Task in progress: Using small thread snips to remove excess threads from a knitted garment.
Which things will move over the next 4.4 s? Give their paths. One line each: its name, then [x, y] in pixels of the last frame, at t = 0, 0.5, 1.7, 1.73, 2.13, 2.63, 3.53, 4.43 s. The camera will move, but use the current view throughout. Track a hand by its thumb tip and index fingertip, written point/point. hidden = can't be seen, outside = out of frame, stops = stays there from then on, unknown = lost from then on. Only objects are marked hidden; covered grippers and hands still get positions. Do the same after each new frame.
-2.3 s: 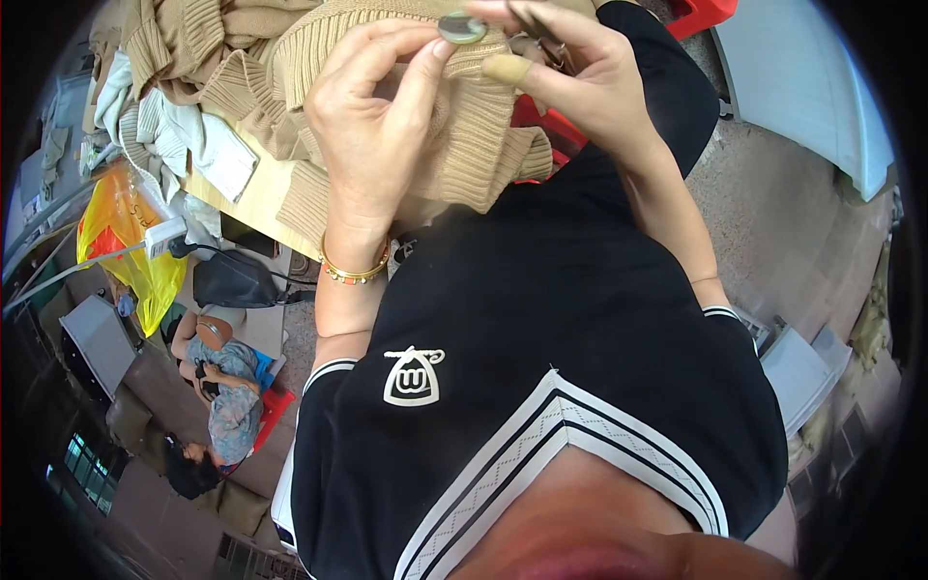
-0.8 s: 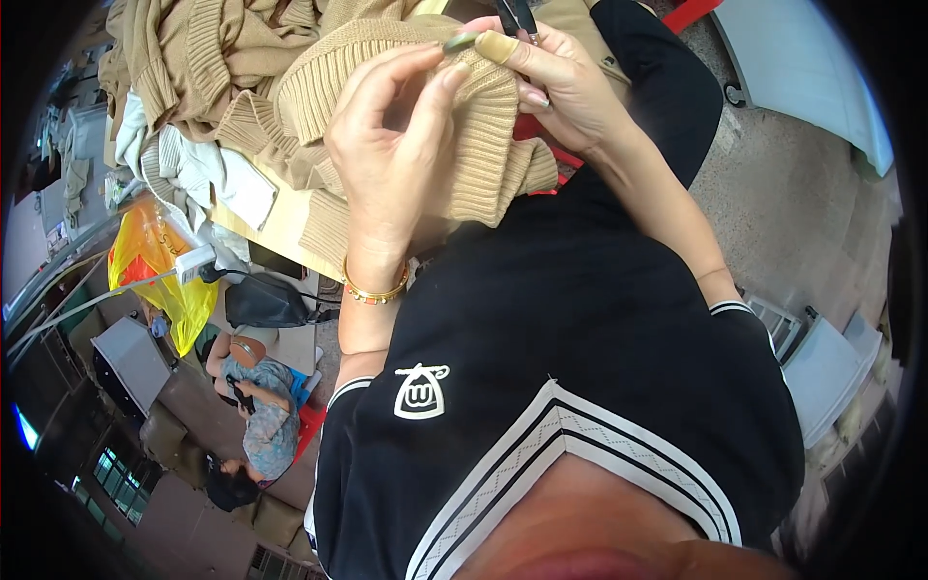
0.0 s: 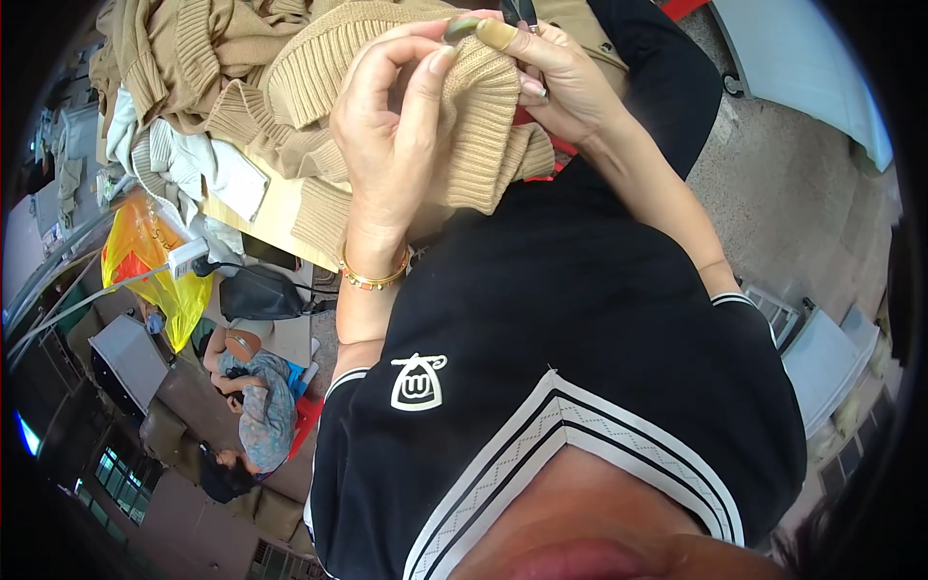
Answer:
small metal thread snips: [522, 17] [537, 11] [520, 47] [521, 48] [509, 42] [518, 46] [497, 42] [503, 44]
left hand: [444, 56]/[443, 47] [446, 59]/[438, 44] [436, 38]/[439, 36] [436, 38]/[439, 36] [445, 46]/[447, 40] [451, 52]/[452, 50] [444, 51]/[444, 48] [437, 40]/[448, 36]
right hand: [495, 28]/[463, 20] [496, 17]/[466, 18] [509, 59]/[497, 14] [510, 57]/[497, 14] [506, 48]/[498, 9] [511, 48]/[503, 17] [492, 44]/[491, 11] [494, 37]/[493, 8]

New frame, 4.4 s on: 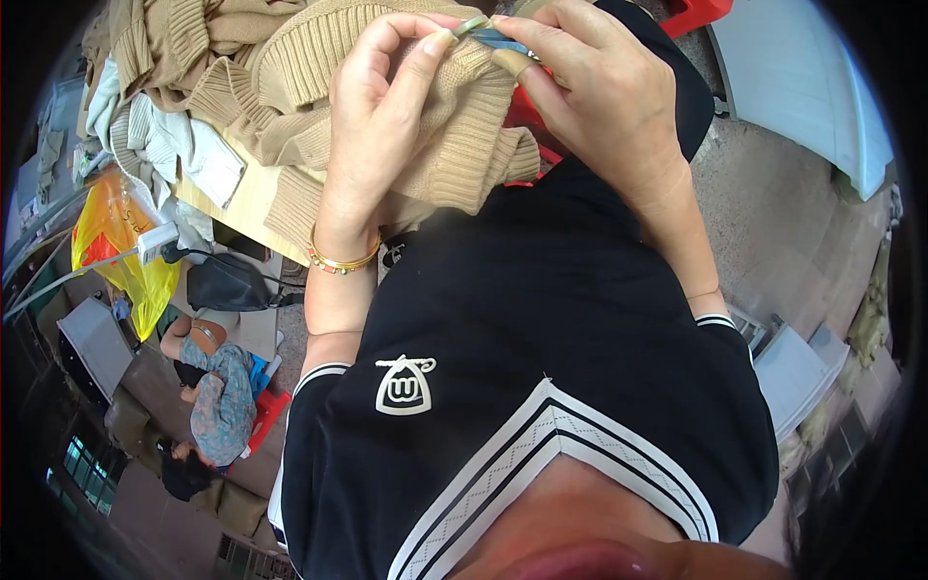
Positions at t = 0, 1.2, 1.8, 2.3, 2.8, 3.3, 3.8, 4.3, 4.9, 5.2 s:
small metal thread snips: [515, 46] [510, 49] [515, 48] [504, 54] [546, 16] [650, 14] [533, 41] [437, 86] [455, 85] [431, 79]
tan knitted cardigan with buttons: [432, 110] [430, 112] [437, 110] [433, 112] [416, 133] [390, 143] stops
left hand: [440, 35]/[452, 32] [437, 47]/[447, 38] [443, 42]/[453, 40] [422, 43]/[440, 35] [393, 81]/[392, 34] [257, 184]/[283, 149] [340, 120]/[333, 98] [359, 105]/[382, 66] [367, 103]/[379, 82] [365, 112]/[369, 90]
right hand: [505, 38]/[511, 9] [506, 48]/[507, 12] [501, 44]/[502, 11] [501, 49]/[498, 22] [501, 53]/[488, 36] [601, 32]/[582, 10] [486, 53]/[488, 20] [415, 100]/[396, 67] [433, 110]/[409, 69] [424, 91]/[403, 51]

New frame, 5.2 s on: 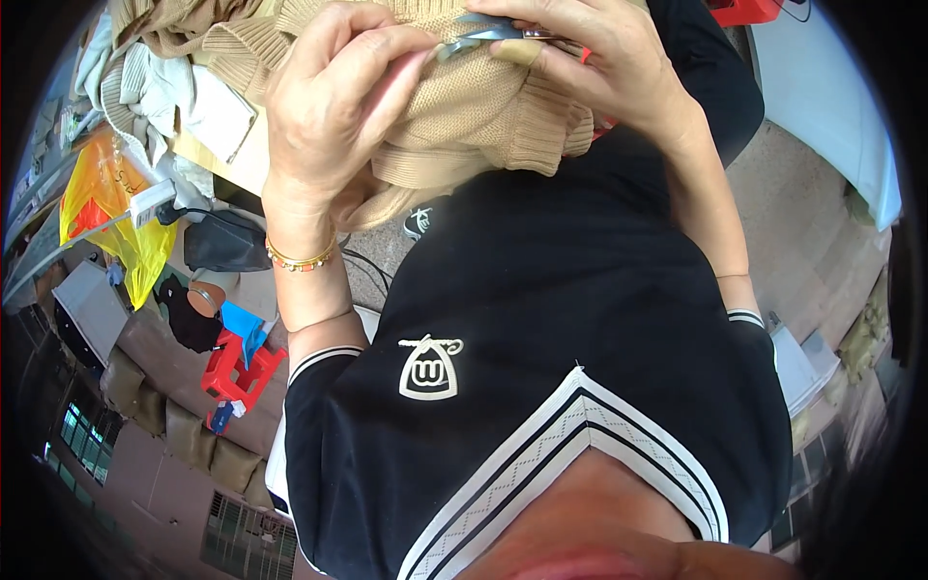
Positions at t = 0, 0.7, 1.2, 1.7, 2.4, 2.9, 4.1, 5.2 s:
small metal thread snips: [510, 32] [490, 45] [485, 44] [555, 13] [572, 26] [558, 39] [543, 27] [524, 33]
tan knitted cardigan with buttons: [452, 101] [450, 104] [453, 103] [436, 105] [409, 106] [461, 101] [463, 94] [469, 91]
left hand: [415, 59]/[427, 34] [409, 53]/[418, 34] [418, 35]/[423, 21] [329, 76]/[311, 59] [264, 94]/[290, 60] [427, 84]/[445, 14] [427, 41]/[418, 15] [413, 14]/[405, 3]
right hand: [498, 45]/outside [504, 45]/[473, 11] [512, 33]/[477, 16] [510, 40]/outside [549, 36]/[530, 9] [513, 70]/[479, 38] [482, 27]/outside [505, 33]/outside

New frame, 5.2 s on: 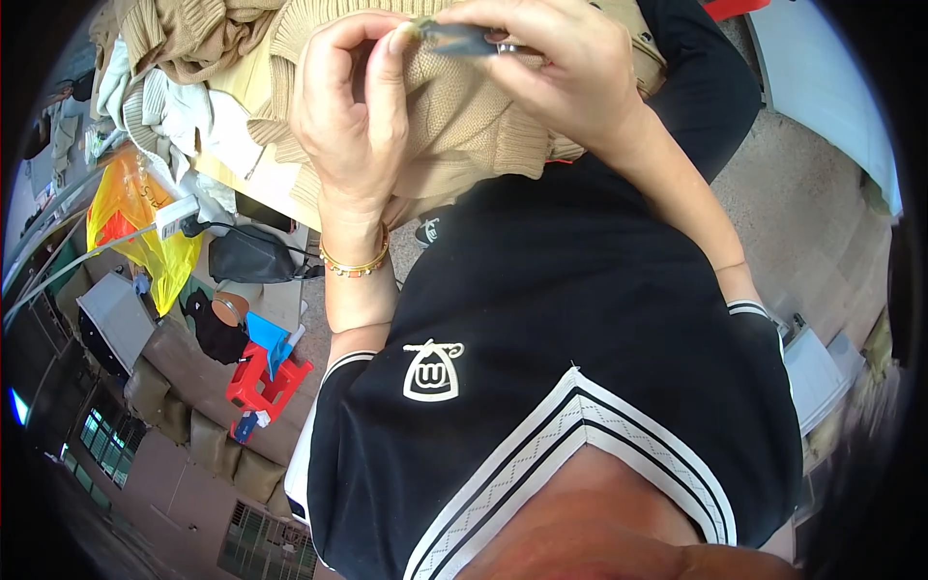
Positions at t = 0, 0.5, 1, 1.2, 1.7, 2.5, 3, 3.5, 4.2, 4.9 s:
small metal thread snips: [483, 42] [497, 17] [493, 22] [481, 25] [473, 24] [519, 19] outside outside [485, 17] [478, 0]
tan knitted cardigan with buttons: [447, 101] [449, 99] [448, 90] [447, 88] [448, 90] [406, 117] [400, 113] [435, 91] [453, 98] [450, 95]
left hand: [388, 38]/[380, 29] [386, 37]/[378, 26] [385, 33]/[377, 20] [389, 32]/[381, 19] [417, 30]/[400, 24] [218, 151]/[239, 131] [265, 132]/[273, 106] [325, 87]/[307, 64] [400, 55]/[391, 43] [398, 40]/[391, 33]
right hand: [468, 45]/[448, 11] [446, 20]/[439, 8] [474, 36]/outside [461, 36]/outside [462, 26]/outside [472, 30]/outside [528, 11]/outside outside [468, 32]/[440, 9] [451, 25]/outside

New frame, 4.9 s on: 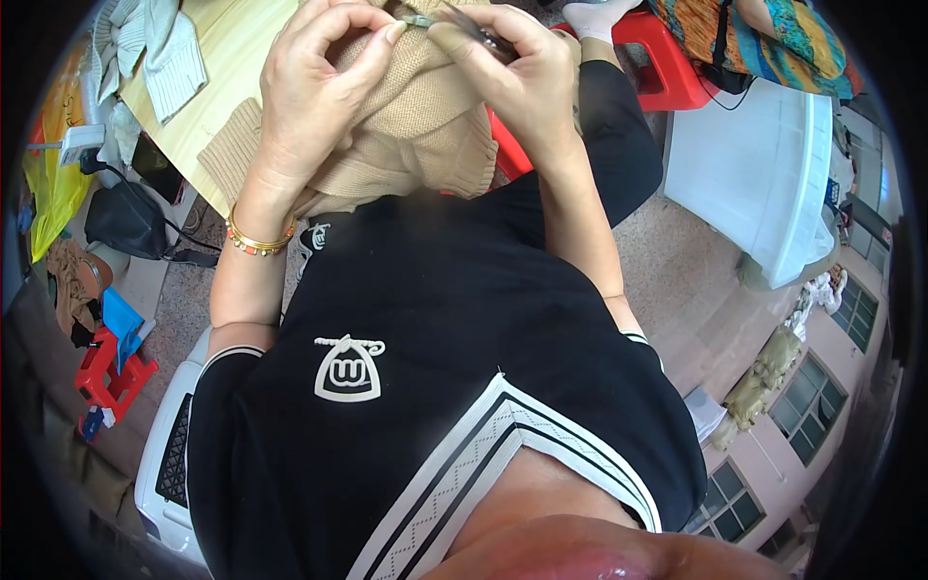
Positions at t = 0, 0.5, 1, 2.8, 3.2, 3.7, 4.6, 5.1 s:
small metal thread snips: [478, 32] [460, 50] [450, 41] [501, 28] [456, 82] [413, 60] [429, 73] [433, 53]
tan knitted cardigan with buttons: [406, 104] [402, 103] [398, 99] [367, 117] [375, 116] [379, 116] [374, 119] [387, 112]
left hand: [389, 35]/[387, 26] [399, 36]/[387, 30] [394, 37]/[387, 29] [293, 101]/[311, 71] [310, 65]/[327, 22] [352, 78]/[341, 38] [346, 22]/[335, 19] [352, 14]/[348, 13]
right hand: [443, 42]/[448, 14] [458, 76]/[459, 38] [458, 68]/[456, 32] [474, 42]/outside [405, 109]/[419, 23] [396, 63]/[381, 32] [418, 84]/[424, 36] [418, 63]/[431, 21]

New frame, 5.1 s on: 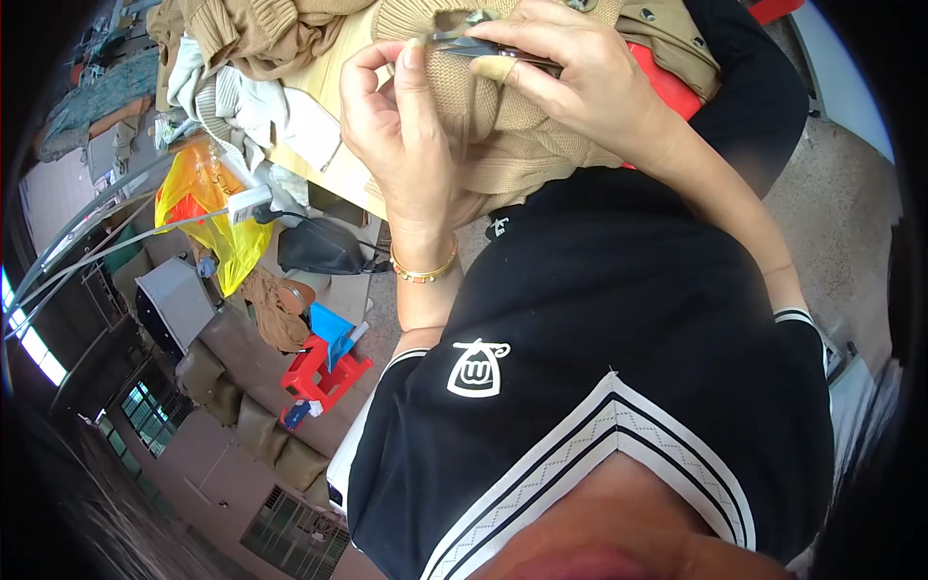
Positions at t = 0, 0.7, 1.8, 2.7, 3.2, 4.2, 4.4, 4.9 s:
small metal thread snips: [496, 51] [489, 54] [523, 25] [553, 50] [546, 42] [551, 39] [550, 37] [573, 67]
tan knitted cardigan with buttons: [496, 113] [497, 118] [497, 121] [521, 122] [523, 115] stops
left hand: [413, 49]/[412, 48] [414, 67]/[407, 64] [428, 129]/[407, 100] [456, 81]/[445, 45] [486, 79]/[471, 71] [470, 78]/[463, 79] [469, 72]/[465, 71] [459, 55]/[453, 55]
right hand: [490, 65]/[474, 26] [482, 55]/[469, 28] [515, 50]/[492, 4] [521, 59]/[500, 18] [511, 53]/[505, 38] [512, 50]/[502, 35] [514, 49]/[501, 36] [571, 92]/[547, 41]

